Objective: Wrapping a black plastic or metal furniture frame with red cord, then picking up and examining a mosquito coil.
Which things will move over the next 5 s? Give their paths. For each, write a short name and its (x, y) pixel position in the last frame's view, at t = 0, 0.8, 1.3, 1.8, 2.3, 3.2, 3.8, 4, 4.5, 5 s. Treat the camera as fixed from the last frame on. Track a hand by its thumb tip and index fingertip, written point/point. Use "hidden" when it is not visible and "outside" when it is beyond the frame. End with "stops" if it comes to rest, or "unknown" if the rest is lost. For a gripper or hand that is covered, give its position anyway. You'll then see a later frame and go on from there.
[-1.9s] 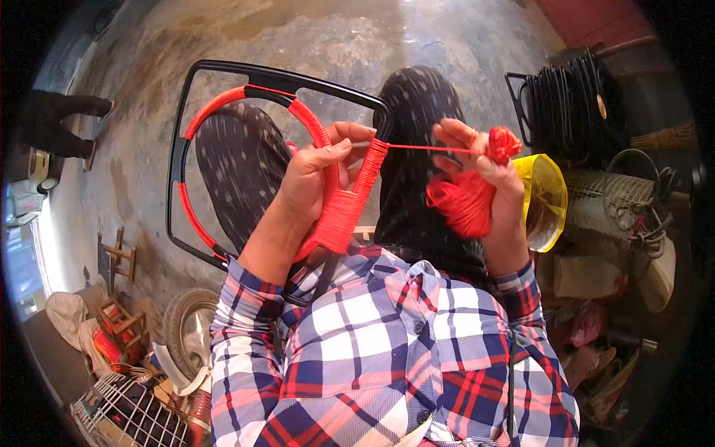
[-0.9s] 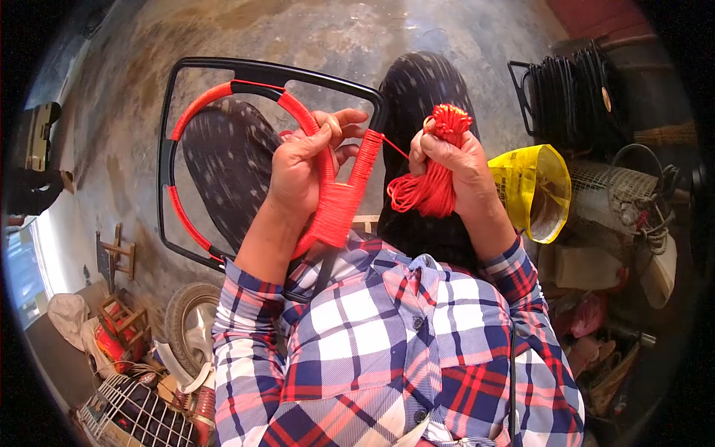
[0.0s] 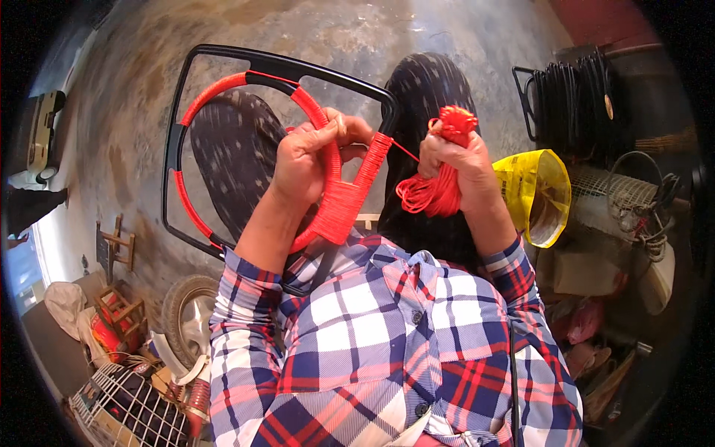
bundle of red cord: (440, 170) (384, 98) (386, 85) (366, 97) (455, 124) (467, 190) (552, 184) (614, 183) (439, 211) (395, 177)
left hand: (328, 119)/(338, 130) (318, 118)/(319, 93) (324, 116)/(359, 111) (340, 118)/(375, 113) (350, 128)/(381, 134) (370, 152)/(383, 127) (352, 126)/(374, 126) (350, 120)/(377, 121) (338, 117)/(374, 116) (347, 124)/(377, 121)
right hand: (437, 143)/(435, 135) (386, 113)/(361, 95) (427, 125)/(430, 102) (421, 134)/(428, 110) (503, 134)/(502, 113) (447, 190)/(456, 170) (566, 149)/(563, 139) (630, 186)/(627, 172) (443, 232)/(426, 192) (397, 154)/(400, 92)

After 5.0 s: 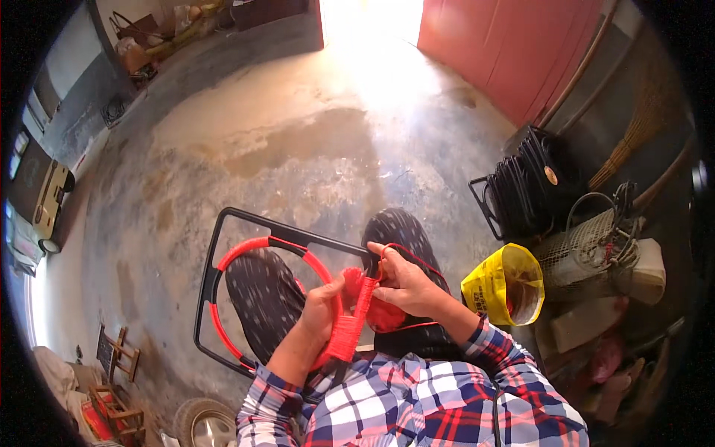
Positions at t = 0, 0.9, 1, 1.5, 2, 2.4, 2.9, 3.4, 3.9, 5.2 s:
bundle of red cord: (378, 305) (364, 253) (382, 243) (457, 290) (488, 308) (491, 286) (436, 293) (452, 298) (464, 293) (433, 258)
left hand: (339, 274)/(360, 268) (318, 271)/(327, 253) (321, 271)/(334, 257) (336, 273)/(359, 272) (328, 271)/(362, 271) (328, 272)/(360, 272) (327, 273)/(361, 271) (325, 269)/(353, 269) (328, 270)/(364, 272) (336, 269)/(357, 269)
right hand: (376, 289)/(372, 245) (373, 248)/(390, 233) (405, 229)/(423, 215) (445, 268)/(448, 253) (482, 299)/(478, 282) (502, 258)/(501, 258) (419, 297)/(428, 287) (434, 303)/(443, 297) (448, 291)/(456, 286) (428, 244)/(425, 221)

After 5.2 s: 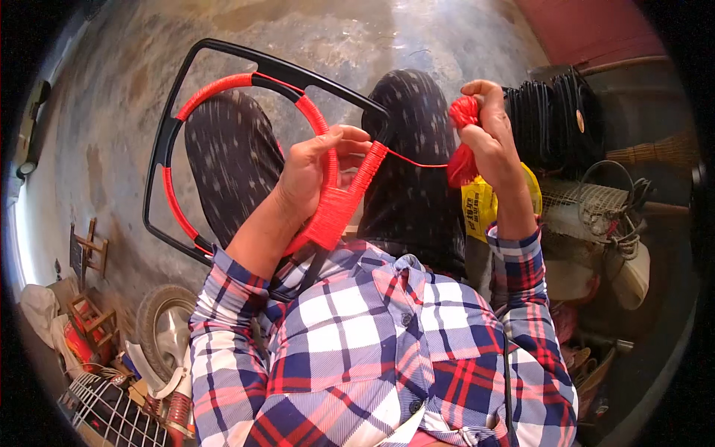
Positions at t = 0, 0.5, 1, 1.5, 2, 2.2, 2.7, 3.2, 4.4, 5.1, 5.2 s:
black frame with red-wrapped ring: (259, 161) (261, 163) (267, 162) (274, 164) (265, 162) (267, 161) (266, 163) (260, 162) (267, 161) (256, 174) (257, 174)
bundle of red cord: (464, 143) (367, 125) (382, 105) (353, 121) (466, 164) (560, 210) (450, 193) (533, 226) (462, 211) (453, 223) (465, 212)
left hand: (334, 125)/(360, 132) (323, 126)/(331, 102) (335, 128)/(373, 134) (331, 114)/(384, 128) (345, 132)/(377, 141) (349, 135)/(381, 142) (341, 136)/(374, 136) (341, 132)/(373, 133) (357, 149)/(378, 138) (356, 141)/(381, 140) (357, 141)/(382, 141)
right hand: (463, 124)/(464, 95) (366, 132)/(347, 106) (421, 144)/(421, 133) (405, 158)/(411, 126) (518, 173)/(510, 148) (597, 183)/(581, 161) (438, 164)/(450, 149) (533, 197)/(545, 185) (440, 215)/(443, 193) (469, 197)/(474, 180) (479, 179)/(479, 164)

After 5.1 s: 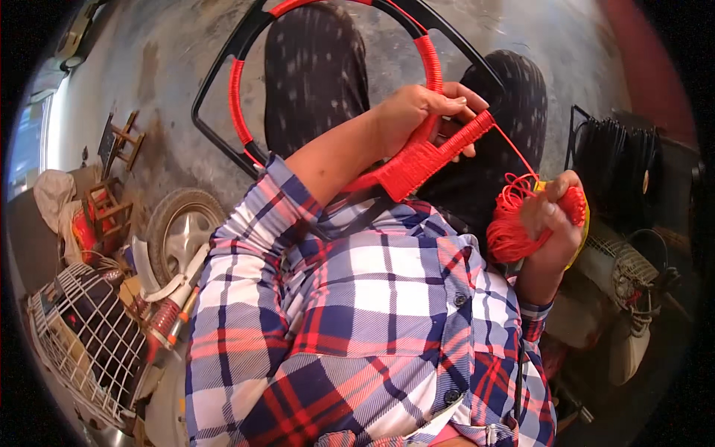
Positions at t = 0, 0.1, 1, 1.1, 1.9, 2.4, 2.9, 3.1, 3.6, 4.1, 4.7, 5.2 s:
black frame with red-wrapped ring: (341, 95) (341, 96) (353, 83) (353, 83) (355, 83) (353, 83) (351, 87) (353, 86) (343, 84) stops
bundle of red cord: (525, 221) (536, 215) (472, 173) (466, 163) (467, 173) (478, 187) (484, 185) (479, 184) (471, 162) (467, 128) (456, 100) (527, 119)
left hand: (460, 101)/(482, 111) (460, 102)/(482, 111) (451, 90)/(469, 101) (450, 89)/(470, 100) (452, 88)/(474, 104) (448, 86)/(469, 102) (441, 78)/(467, 93) (439, 71)/(469, 92) (436, 66)/(464, 82) (443, 92)/(468, 92) (424, 78)/(452, 75) (421, 73)/(443, 72)
right hand: (550, 203)/(558, 189) (562, 190)/(565, 176) (487, 126)/(481, 117) (475, 118)/(471, 111) (477, 134)/(472, 129) (477, 164)/(483, 158) (493, 174)/(483, 144) (488, 164)/(470, 143) (469, 135)/(484, 109) (496, 120)/(502, 86) (471, 112)/(491, 76) (548, 121)/(563, 109)

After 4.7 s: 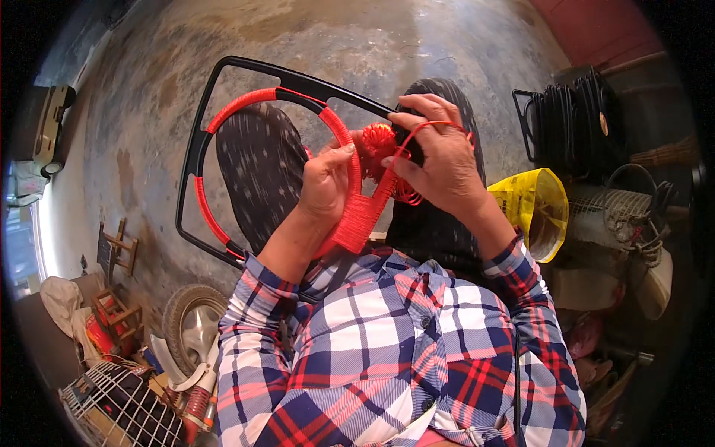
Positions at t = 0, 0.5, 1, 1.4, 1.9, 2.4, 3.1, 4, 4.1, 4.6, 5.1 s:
bundle of red cord: (382, 151) (442, 143) (528, 191) (554, 200) (483, 197) (494, 211) (510, 168) (416, 110) (406, 113) (386, 109) (376, 127)
left hand: (348, 144)/(373, 130) (345, 140)/(365, 129) (371, 148)/(403, 151) (369, 149)/(406, 149) (363, 150)/(402, 146) (364, 152)/(396, 140) (365, 141)/(394, 139) (346, 141)/(363, 119) (338, 139)/(361, 123) (347, 137)/(378, 123) (348, 136)/(381, 128)
right hand: (398, 157)/(400, 118) (462, 135)/(472, 116) (558, 182)/(550, 176) (576, 177)/(571, 182) (461, 203)/(473, 196) (474, 207)/(485, 213) (508, 156)/(512, 135) (424, 120)/(418, 98) (418, 127)/(411, 110) (449, 114)/(450, 86) (431, 153)/(437, 133)

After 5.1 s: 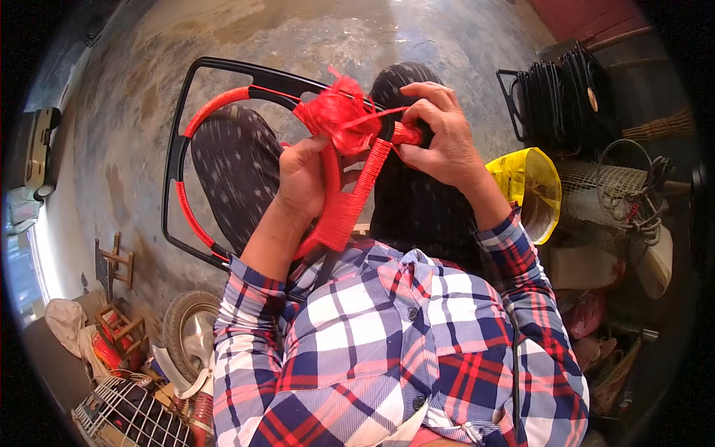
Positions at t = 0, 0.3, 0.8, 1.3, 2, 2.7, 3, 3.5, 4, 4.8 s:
bundle of red cord: (349, 118) (446, 130) (524, 168) (469, 181) (530, 185) (421, 203) (404, 174) (388, 170) (388, 169) (382, 121)
left hand: (320, 131)/(354, 119) (325, 129)/(362, 124) (334, 136)/(378, 132) (340, 149)/(378, 130) (341, 129)/(368, 128) (336, 125)/(373, 129) (337, 121)/(372, 121) (367, 140)/(375, 128) (368, 138)/(375, 126) (345, 125)/(350, 115)
right hand: (408, 140)/(412, 119) (495, 146)/(490, 121) (539, 138)/(536, 124) (449, 175)/(457, 161) (542, 144)/(544, 137) (436, 221)/(410, 189) (393, 162)/(392, 105) (412, 131)/(412, 77) (394, 132)/(385, 107) (388, 119)/(392, 92)

